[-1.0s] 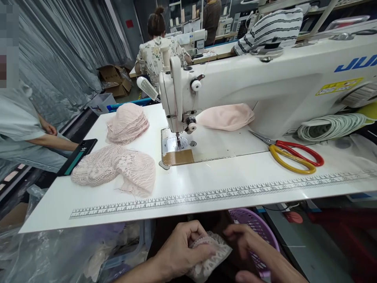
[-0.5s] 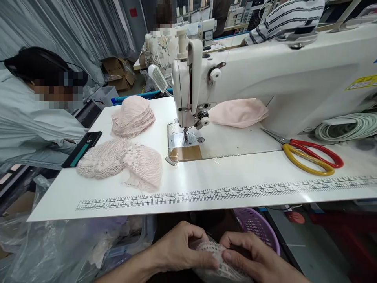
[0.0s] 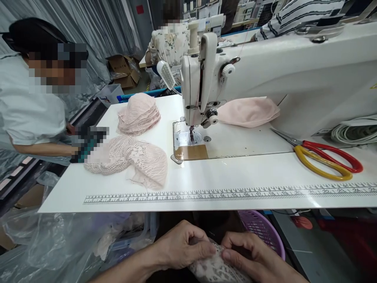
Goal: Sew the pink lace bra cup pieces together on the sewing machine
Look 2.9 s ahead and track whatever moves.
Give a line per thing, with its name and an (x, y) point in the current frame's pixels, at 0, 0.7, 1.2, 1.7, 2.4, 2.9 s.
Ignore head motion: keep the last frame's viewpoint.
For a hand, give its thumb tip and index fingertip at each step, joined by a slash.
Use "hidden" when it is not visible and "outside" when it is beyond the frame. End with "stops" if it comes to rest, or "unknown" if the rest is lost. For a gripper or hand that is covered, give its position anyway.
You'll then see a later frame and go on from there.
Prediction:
pink lace bra cup: (216, 266) (215, 262) (216, 263) (216, 259) (215, 262) (172, 189)
left hand: (219, 252)/(206, 263) (224, 266)/(215, 257) (221, 258)/(215, 254) (218, 253)/(211, 250) (222, 264)/(210, 259) (192, 170)/(181, 172)
right hand: (218, 251)/(233, 267) (219, 247)/(228, 260) (218, 241)/(227, 259) (222, 232)/(222, 242) (216, 245)/(230, 260) (193, 165)/(204, 178)

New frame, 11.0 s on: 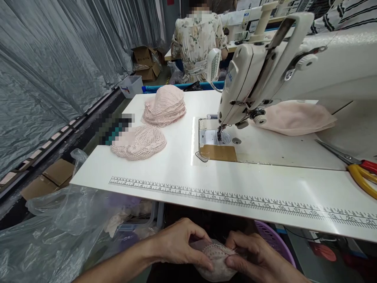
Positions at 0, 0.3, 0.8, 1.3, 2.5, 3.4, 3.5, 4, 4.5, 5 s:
left hand: (220, 271)/(214, 260) (214, 268)/(211, 259) (206, 265)/(214, 259) (210, 261)/(215, 261) (214, 277)/(205, 265) (213, 282)/(209, 269) outside/(212, 269) (205, 280)/(199, 268) (202, 279)/(197, 271) (215, 277)/(213, 264)
right hand: (223, 255)/(230, 264) (220, 262)/(231, 264) (220, 247)/(229, 262) (224, 250)/(223, 258) (222, 276)/(222, 262) (211, 262)/(221, 271) (211, 264)/(211, 265) (218, 257)/(226, 266) (219, 263)/(228, 274) (214, 264)/(230, 278)

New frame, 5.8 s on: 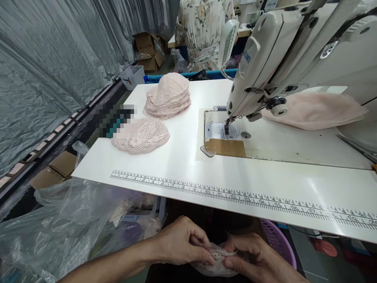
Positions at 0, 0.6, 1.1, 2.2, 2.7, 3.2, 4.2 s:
pink lace bra cup: (215, 260) (214, 264) (216, 265) (213, 255) (164, 148) (168, 97) (172, 90)
left hand: (218, 265)/(213, 260) (220, 263)/(216, 261) (213, 270)/(213, 263) (199, 264)/(205, 260) (129, 176)/(147, 162) (158, 92)/(154, 88) (144, 132)/(149, 135)

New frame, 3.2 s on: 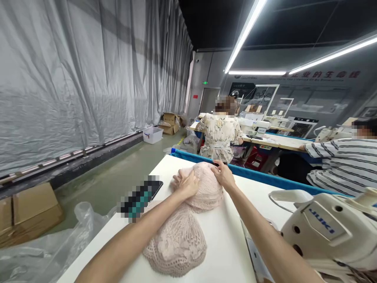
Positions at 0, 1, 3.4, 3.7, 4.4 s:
pink lace panel: hidden (182, 247) hidden (211, 252) (211, 252)
left hand: (199, 180)/(193, 172) (190, 241)/(195, 249) unknown
right hand: (211, 162)/(212, 160) (215, 256)/(209, 245) (363, 271)/(362, 268) outside unknown

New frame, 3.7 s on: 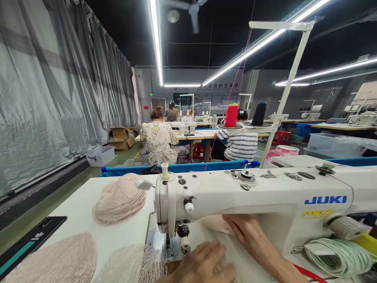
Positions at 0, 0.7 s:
sheer pink lining piece: (219, 224) outside
right hand: (228, 219)/(223, 220) outside

